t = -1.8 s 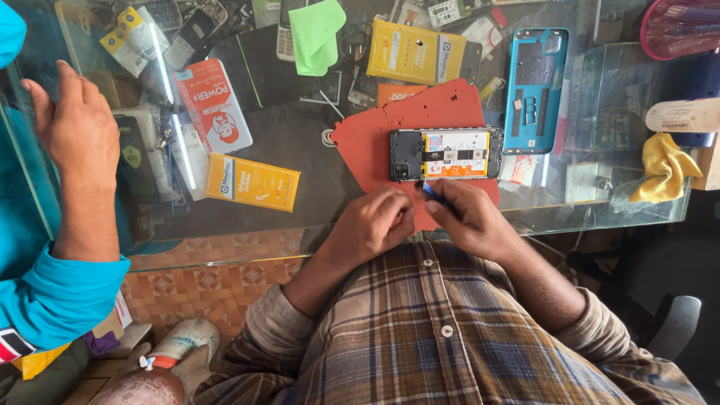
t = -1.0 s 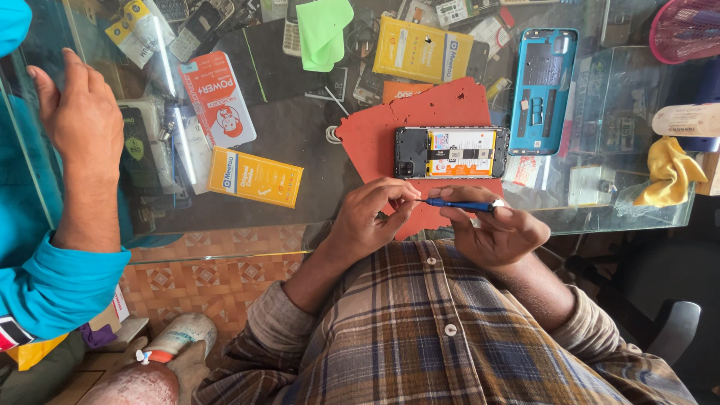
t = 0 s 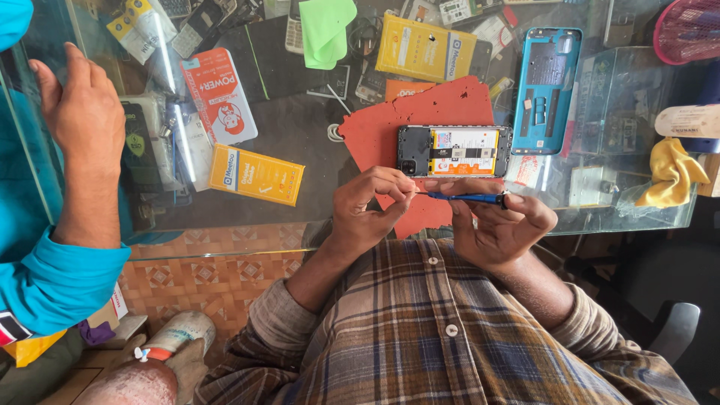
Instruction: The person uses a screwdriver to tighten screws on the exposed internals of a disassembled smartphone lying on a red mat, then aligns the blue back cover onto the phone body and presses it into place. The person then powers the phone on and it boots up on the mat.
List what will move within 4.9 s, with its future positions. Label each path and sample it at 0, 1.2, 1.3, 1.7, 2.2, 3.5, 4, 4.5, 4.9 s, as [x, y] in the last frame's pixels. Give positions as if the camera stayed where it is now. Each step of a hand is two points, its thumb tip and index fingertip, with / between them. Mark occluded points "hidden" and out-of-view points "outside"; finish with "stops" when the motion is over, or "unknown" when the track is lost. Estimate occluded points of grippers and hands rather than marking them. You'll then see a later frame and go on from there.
blue precision screwdriver: [461, 197] [440, 155] [440, 155] [434, 156] [431, 152] [630, 92] [628, 108] stops
smartphone body: [453, 151] [453, 149] [453, 149] [454, 150] [453, 150] [452, 152] [449, 159] [439, 156] [433, 156]
blue phone back cover: [546, 91] [546, 91] [546, 91] [546, 91] [546, 91] [546, 91] [546, 90] [522, 83] [536, 59]
left hand: [412, 195]/[398, 196] [394, 165]/[402, 139] [394, 168]/[402, 147] [398, 169]/[393, 147] [420, 179]/[394, 143] [418, 181]/[400, 123] [410, 192]/[405, 135] [406, 174]/[383, 133] [394, 162]/[389, 140]
right hand: [455, 200]/[505, 196] [438, 159]/[464, 156] [440, 159]/[464, 159] [419, 163]/[452, 156] [414, 163]/[447, 144] [613, 120]/[629, 95] [519, 124]/[572, 105] [527, 107]/[545, 99] [546, 107]/[548, 86]

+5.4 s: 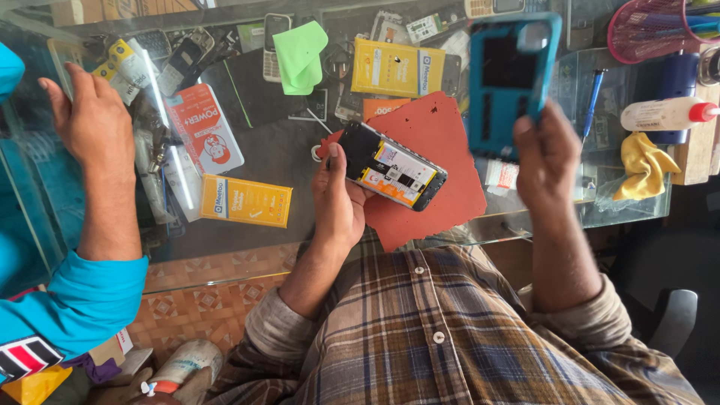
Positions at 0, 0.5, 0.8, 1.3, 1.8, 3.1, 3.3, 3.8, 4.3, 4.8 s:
smartphone body: [390, 166] [378, 177] [366, 170] [386, 163] [389, 163] [403, 213] [414, 184] [411, 179] [411, 182] [412, 173]
blue phone back cover: [511, 85] [401, 146] [392, 152] [388, 160] [390, 159] [403, 213] [413, 180] [411, 179] [410, 182] [412, 173]
left hand: [332, 152]/[355, 142] [353, 152]/[377, 129] [311, 155]/[374, 115] [312, 148]/[367, 100] [342, 147]/[379, 104] [351, 168]/[382, 190] [357, 185]/[368, 166] [391, 181]/[380, 177] [361, 154]/[361, 137] [394, 186]/[382, 162]
right hand: [517, 123]/[513, 111] [414, 191]/[406, 149] [400, 200]/[398, 154] [407, 203]/[396, 165] [404, 202]/[393, 168] [432, 238]/[430, 196] [445, 193]/[449, 181] [457, 185]/[454, 173] [443, 241]/[432, 197] [441, 173]/[442, 159]

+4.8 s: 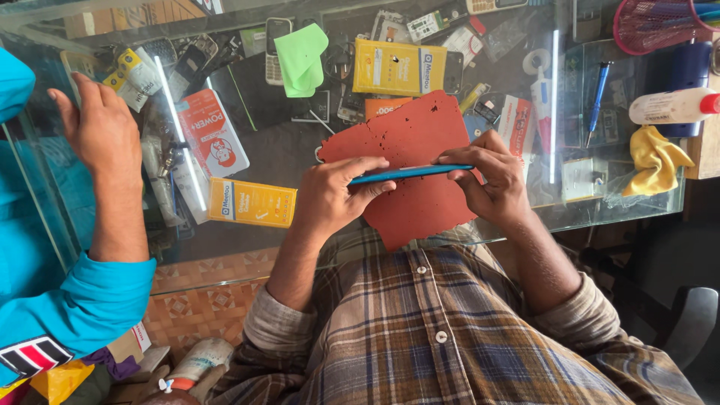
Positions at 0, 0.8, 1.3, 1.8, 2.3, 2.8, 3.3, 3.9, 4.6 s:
smartphone body: [409, 173] [416, 180] [431, 183] [420, 173] stops
blue phone back cover: [409, 173] [422, 176] [424, 176] hidden hidden hidden hidden hidden hidden
small SIM card tray: hidden hidden hidden [449, 149] [446, 164] [479, 202] [474, 190] [479, 194] [480, 196]
left hand: [396, 186]/[384, 162] [394, 190]/[403, 171] [385, 192]/[405, 171] [464, 161]/[456, 136] [443, 173]/[447, 153] [455, 214]/[460, 197] [460, 208]/[459, 185] [476, 208]/[476, 188] [470, 202]/[477, 185]
right hand: [444, 171]/[444, 158] [440, 194]/[449, 163] [492, 126]/[498, 110] [468, 159]/[469, 152] [487, 113]/[483, 107] [481, 130]/[488, 120] [493, 197]/[492, 188] [494, 198]/[488, 185] [495, 199]/[484, 190]

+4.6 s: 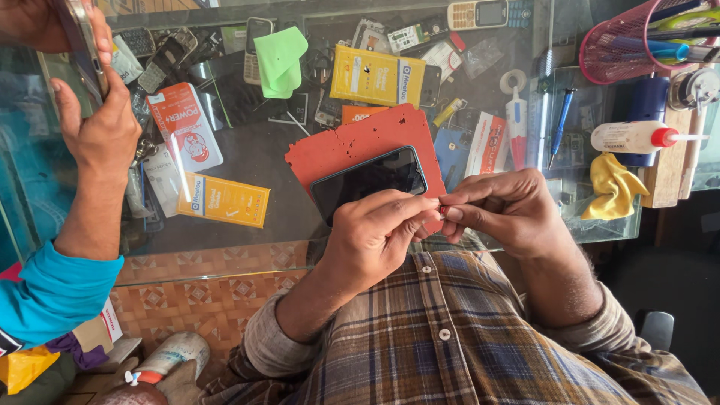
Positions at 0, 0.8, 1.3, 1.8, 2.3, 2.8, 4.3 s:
smartphone body: [369, 183] [369, 183] [369, 183] [369, 183] [369, 183] [387, 199] [385, 201]
small SIM card tray: [441, 210] [440, 205] [441, 201] [440, 196] [431, 178] [426, 171] [428, 180]
left hand: [429, 215]/[435, 199] [426, 202]/[429, 192] [435, 202]/[432, 187] [431, 202]/[430, 189] [413, 175]/[395, 150] [405, 201]/[399, 187] [402, 201]/[402, 192]
right hand: [457, 213]/[448, 204] [454, 209]/[447, 189] [455, 197]/[450, 186] [450, 200]/[446, 188] [450, 187]/[441, 172] [439, 172]/[443, 158] [443, 200]/[418, 188]

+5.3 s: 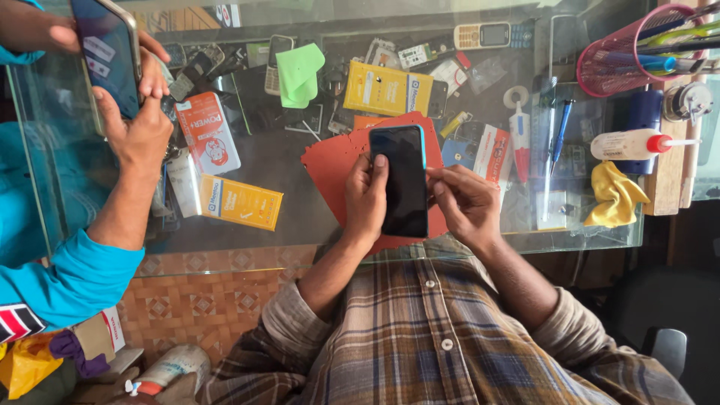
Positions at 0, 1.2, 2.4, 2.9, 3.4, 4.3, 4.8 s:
smartphone body: [398, 181] [418, 171] [436, 167] [404, 185] [400, 191] stops
blue phone back cover: [424, 169] hidden hidden [425, 184] [423, 194] stops
left hand: [380, 156]/[391, 158] [354, 175]/[346, 163] [356, 179]/[340, 157] [420, 159]/[403, 143] [420, 162]/[404, 152] stops
right hand: [434, 186]/[427, 168] [435, 168]/[442, 139] [421, 203]/[468, 166] [434, 194]/[433, 190] [432, 190]/[434, 198] stops

